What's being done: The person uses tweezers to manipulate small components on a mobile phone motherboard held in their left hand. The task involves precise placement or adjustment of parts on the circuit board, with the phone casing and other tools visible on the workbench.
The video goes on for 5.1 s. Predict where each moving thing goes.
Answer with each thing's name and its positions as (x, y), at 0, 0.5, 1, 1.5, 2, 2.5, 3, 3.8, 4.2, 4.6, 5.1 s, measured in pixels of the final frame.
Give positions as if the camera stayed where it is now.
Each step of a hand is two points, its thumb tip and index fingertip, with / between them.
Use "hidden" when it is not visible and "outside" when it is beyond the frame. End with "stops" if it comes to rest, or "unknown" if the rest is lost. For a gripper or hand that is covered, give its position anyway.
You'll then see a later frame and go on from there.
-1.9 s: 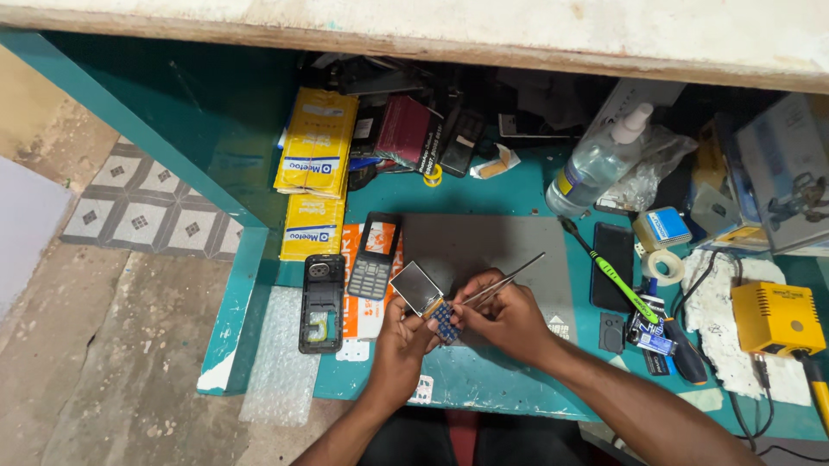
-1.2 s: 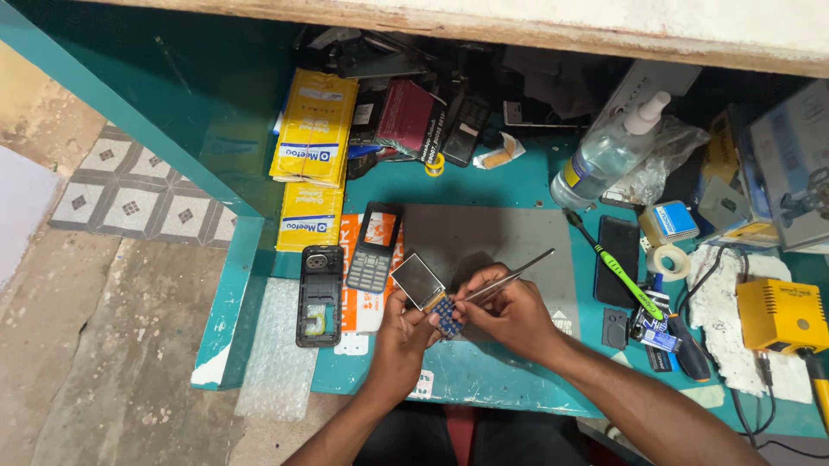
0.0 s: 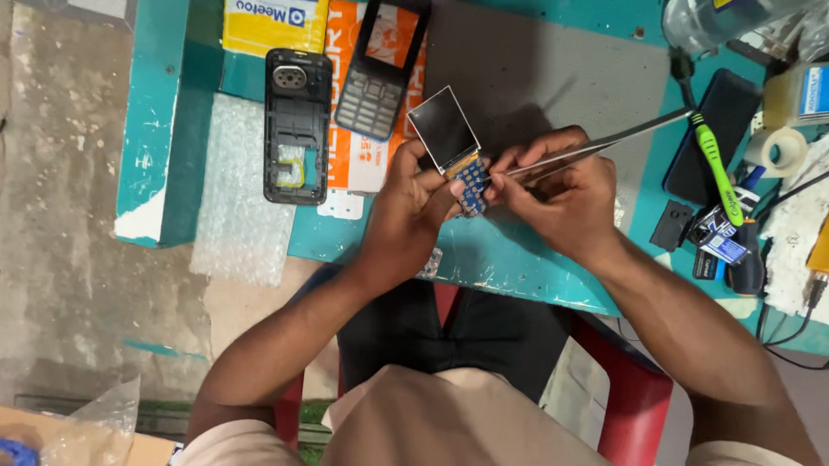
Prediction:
long metal tweezers: (592, 145) (579, 155) (579, 156) (577, 156) (577, 152) (576, 159) (575, 157) (573, 157) (574, 159) (572, 155) (573, 152)
right hand: (501, 180)/(526, 156) (491, 186)/(514, 163) (488, 183)/(513, 163) (487, 182)/(510, 165) (488, 180)/(513, 163) (485, 184)/(510, 167) stops

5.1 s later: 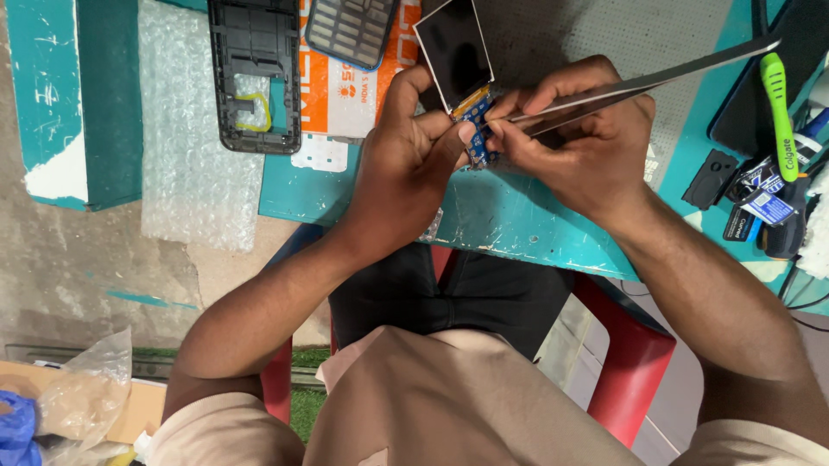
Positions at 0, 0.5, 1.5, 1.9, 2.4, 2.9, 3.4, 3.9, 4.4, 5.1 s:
long metal tweezers: (630, 87) (630, 84) (634, 81) (631, 75) (634, 74) (632, 70) (625, 72) (625, 72) (620, 77) (620, 77)

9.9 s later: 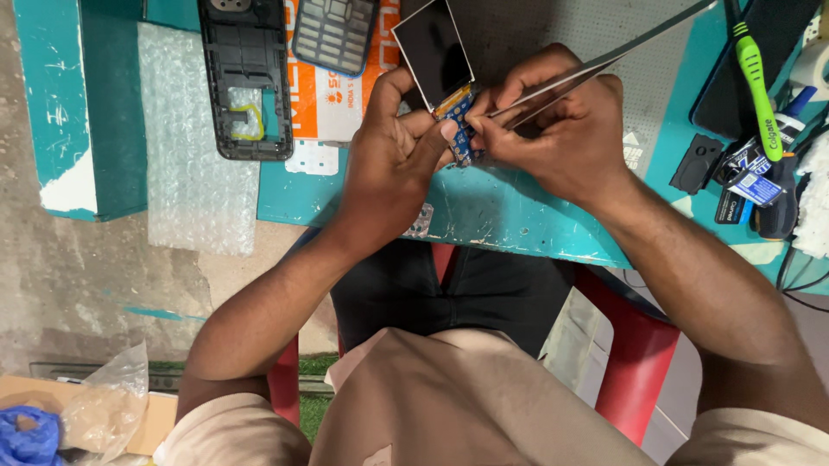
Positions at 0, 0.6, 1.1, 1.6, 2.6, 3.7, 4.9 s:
blue phone motherboard with attached screen: (444, 80) (443, 79) (434, 80) (428, 89) stops
long metal tweezers: (593, 65) (590, 57) (629, 55) (618, 69) (613, 106) (606, 119) (606, 113)
left hand: (451, 124)/(431, 72) (450, 126)/(432, 76) (445, 125)/(424, 82) (451, 128)/(419, 69) (454, 119)/(425, 70) (459, 124)/(433, 90) (459, 121)/(431, 68)
right hand: (485, 118)/(504, 97) (487, 119)/(507, 94) (514, 95)/(541, 72) (511, 109)/(527, 80) (497, 117)/(526, 90) (491, 120)/(511, 105) (495, 118)/(517, 100)

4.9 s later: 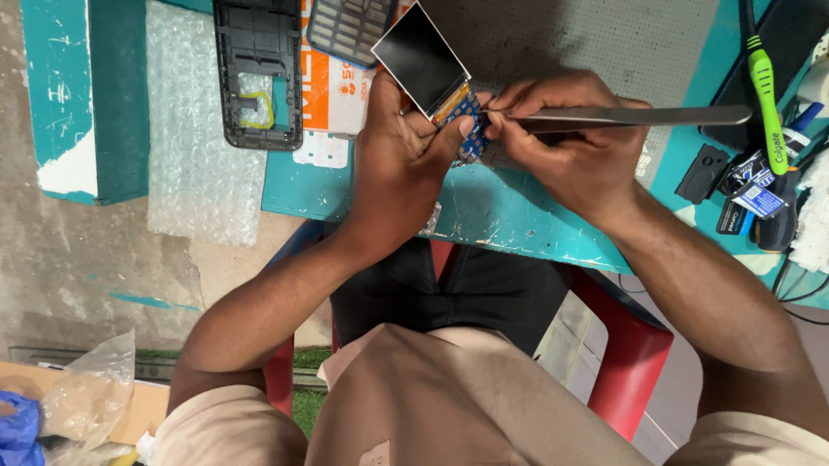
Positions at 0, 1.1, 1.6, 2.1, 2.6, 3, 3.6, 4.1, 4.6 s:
long metal tweezers: (615, 115) (617, 100) (615, 106) (611, 115) (614, 109) (625, 98) (620, 92) (621, 89) (621, 84)
left hand: (466, 121)/(438, 67) (465, 121)/(439, 81) (465, 120)/(438, 81) (466, 120)/(441, 80) (466, 118)/(440, 72) (461, 119)/(433, 63) (459, 118)/(429, 64) (460, 118)/(424, 50) (460, 118)/(431, 59)

